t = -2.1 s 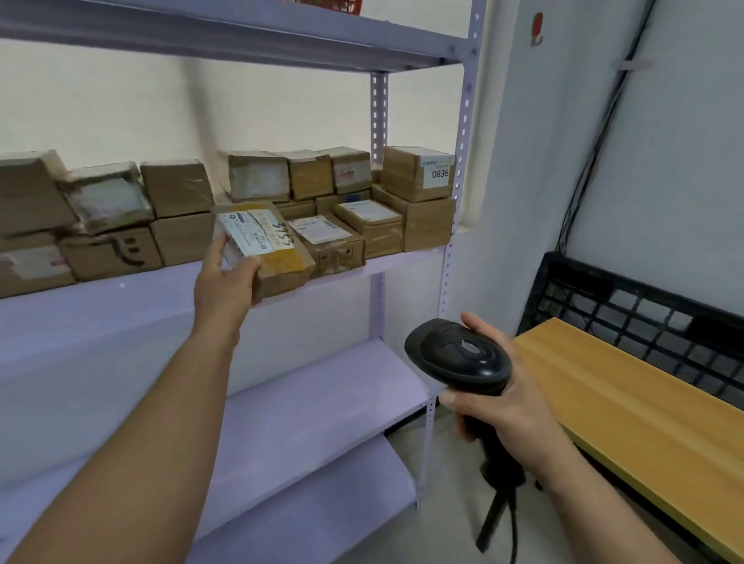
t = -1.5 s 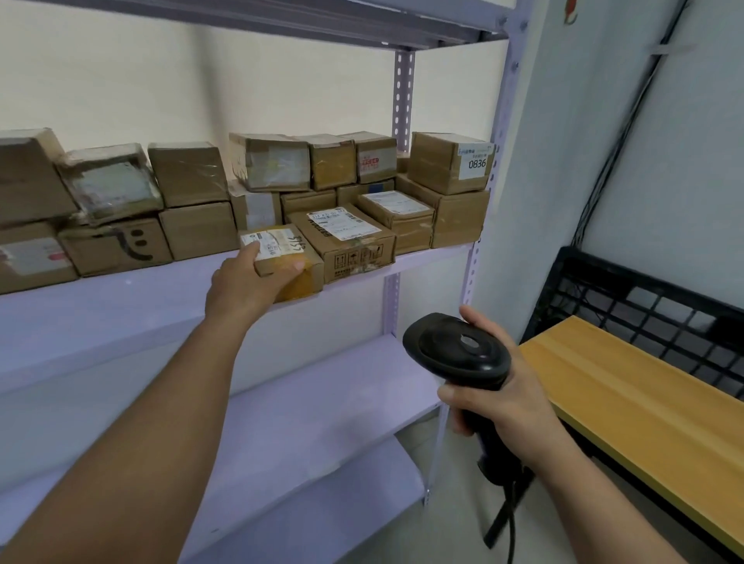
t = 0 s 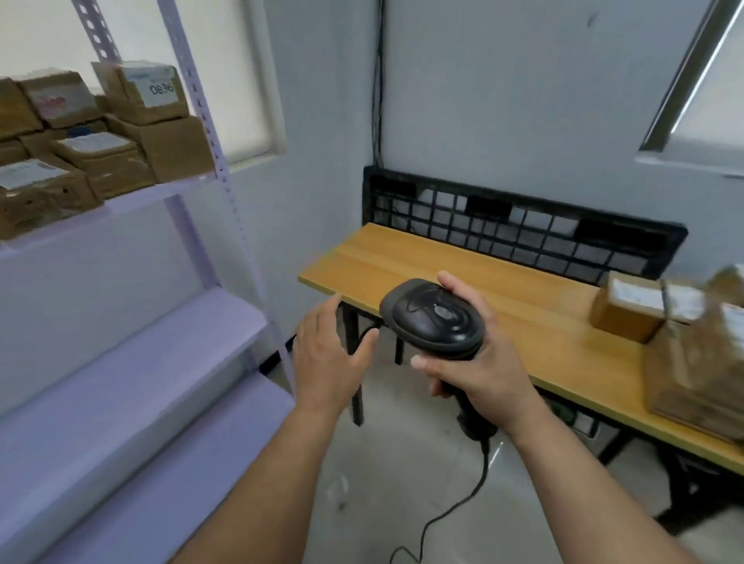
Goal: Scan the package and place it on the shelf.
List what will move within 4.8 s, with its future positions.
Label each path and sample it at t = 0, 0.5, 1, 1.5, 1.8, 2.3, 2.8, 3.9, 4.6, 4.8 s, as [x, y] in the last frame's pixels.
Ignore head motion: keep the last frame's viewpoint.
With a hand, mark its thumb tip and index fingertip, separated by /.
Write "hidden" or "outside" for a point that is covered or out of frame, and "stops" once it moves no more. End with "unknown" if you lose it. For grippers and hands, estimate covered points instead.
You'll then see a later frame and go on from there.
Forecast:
black handheld barcode scanner: [442, 333] outside outside outside outside outside outside outside outside [695, 335]
taped cardboard box with long white label: [717, 349] [717, 349] [717, 349] [717, 349] [742, 356] [741, 350] [702, 321] [676, 316] [556, 305] [487, 279]
left hand: [373, 331]/[337, 299] [612, 362]/[569, 317] outside/[705, 303] outside/[716, 295] outside/[716, 322] outside/[743, 326] [724, 356]/[688, 288] [710, 361]/[669, 286] [604, 354]/[537, 293] [523, 324]/[467, 273]
right hand: [412, 365]/[435, 275] [709, 410]/outside outside outside outside outside outside outside outside [662, 365]/[676, 268]

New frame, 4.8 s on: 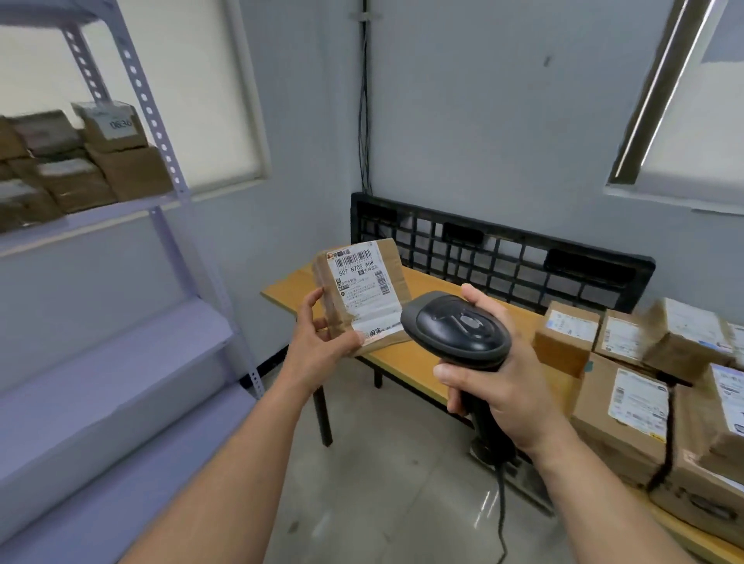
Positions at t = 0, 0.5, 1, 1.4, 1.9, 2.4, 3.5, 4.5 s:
black handheld barcode scanner: [465, 349] [242, 266] [128, 230] [110, 199] [128, 196] [126, 205] [297, 304] outside
taped cardboard box with long white label: [365, 295] [186, 231] [58, 165] [30, 129] [60, 146] stops
left hand: [366, 337]/[327, 288] [168, 256]/[132, 225] [25, 177]/outside outside [41, 138]/outside [24, 150]/outside [270, 306]/[256, 283] [615, 375]/[586, 339]
right hand: [431, 375]/[459, 287] [225, 296]/[231, 223] [110, 255]/[119, 194] [99, 222]/[97, 166] [116, 218]/[115, 167] [114, 226]/[112, 173] [275, 327]/[296, 262] [702, 447]/outside

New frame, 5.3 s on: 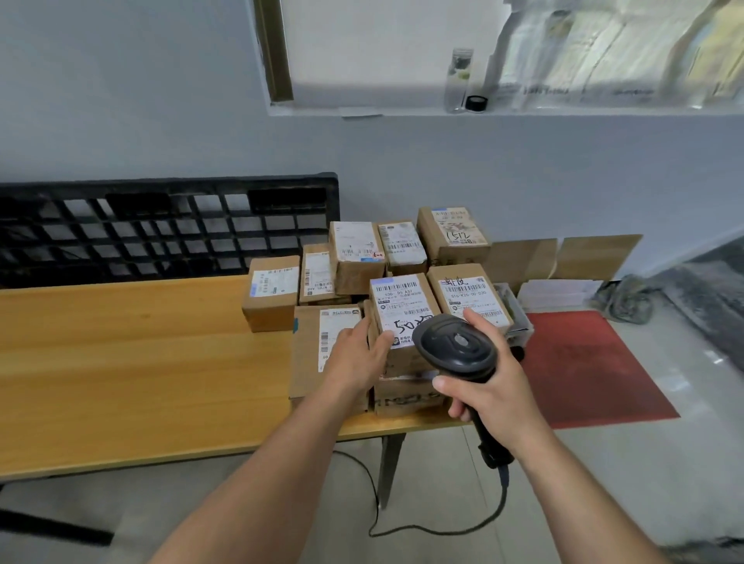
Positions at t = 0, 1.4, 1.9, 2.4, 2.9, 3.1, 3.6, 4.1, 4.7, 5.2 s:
black handheld barcode scanner: [463, 361] [388, 370] [301, 410] outside hidden hidden hidden hidden hidden hidden
cardboard box marked 5082: [403, 316] [290, 337] [192, 376] outside hidden hidden hidden hidden hidden hidden
left hand: [390, 325]/[376, 310] [292, 380]/[241, 306] [207, 419]/[130, 352] outside unknown
right hand: [432, 383]/[461, 310] [353, 411]/[373, 297] [260, 461]/[274, 327] outside unknown

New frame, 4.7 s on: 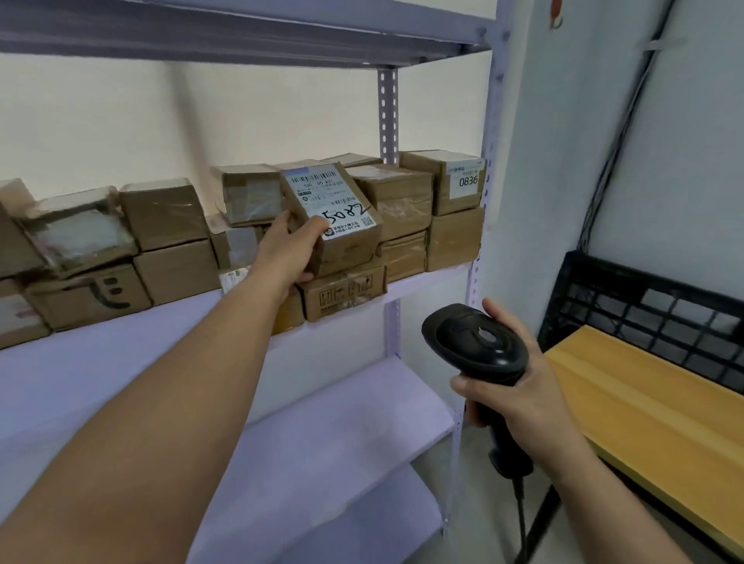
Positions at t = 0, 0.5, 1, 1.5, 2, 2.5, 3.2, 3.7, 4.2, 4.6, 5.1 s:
black handheld barcode scanner: [484, 361] [469, 356] [515, 382] outside hidden hidden hidden hidden hidden hidden hidden
left hand: [326, 217]/[307, 207] [339, 237]/[307, 200] [374, 259]/[340, 213] [616, 488]/[570, 427] outside outside unknown
right hand: [453, 388]/[480, 302] [439, 381]/[467, 298] [477, 409]/[514, 317] outside outside unknown

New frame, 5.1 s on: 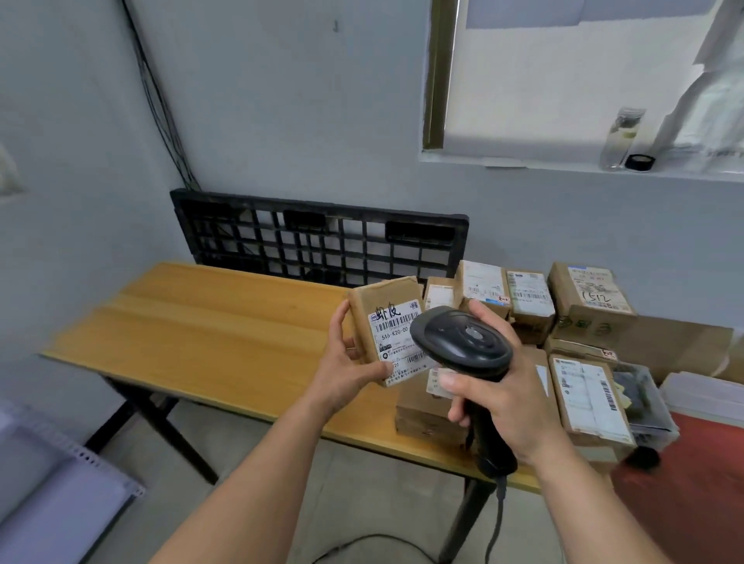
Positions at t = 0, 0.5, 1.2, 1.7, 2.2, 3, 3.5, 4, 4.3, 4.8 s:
black handheld barcode scanner: [468, 359] [433, 367] [409, 366] [294, 390] [113, 422] outside outside outside outside outside
cardboard box with handwritten Chinese characters: [392, 329] [346, 326] [316, 326] [193, 351] outside outside hidden hidden hidden hidden
left hand: [389, 372]/[352, 301] [350, 367]/[307, 299] [325, 364]/[277, 299] [232, 383]/[168, 317] [71, 418]/outside outside unknown
right hand: [437, 383]/[464, 300] [395, 402]/[419, 304] [371, 403]/[393, 301] [259, 436]/[279, 323] [85, 470]/[84, 344] outside outside outside outside outside

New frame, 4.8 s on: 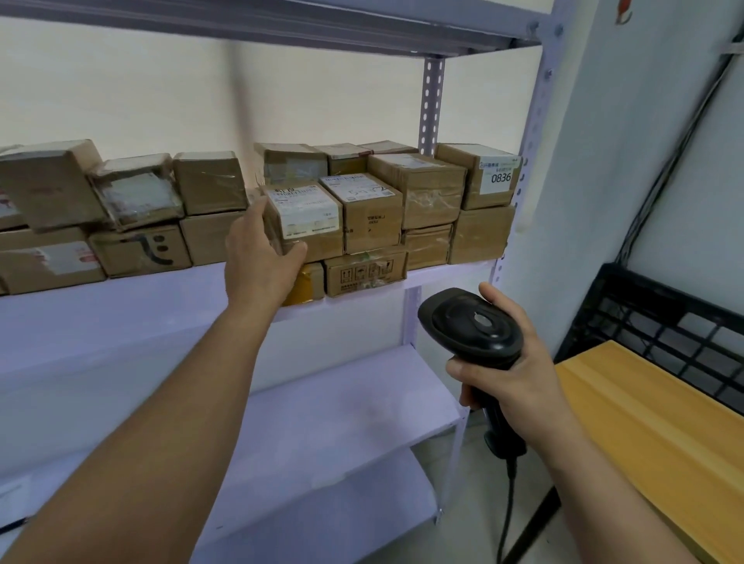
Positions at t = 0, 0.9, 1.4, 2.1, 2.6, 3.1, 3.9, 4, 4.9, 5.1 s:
black handheld barcode scanner: [478, 344] outside hidden hidden hidden hidden hidden hidden hidden hidden
cardboard box with handwritten Chinese characters: [303, 221] [601, 385] hidden hidden hidden hidden hidden hidden hidden hidden
left hand: [302, 242]/[266, 197] outside/[733, 550] outside outside unknown
right hand: [448, 370]/[475, 288] outside unknown

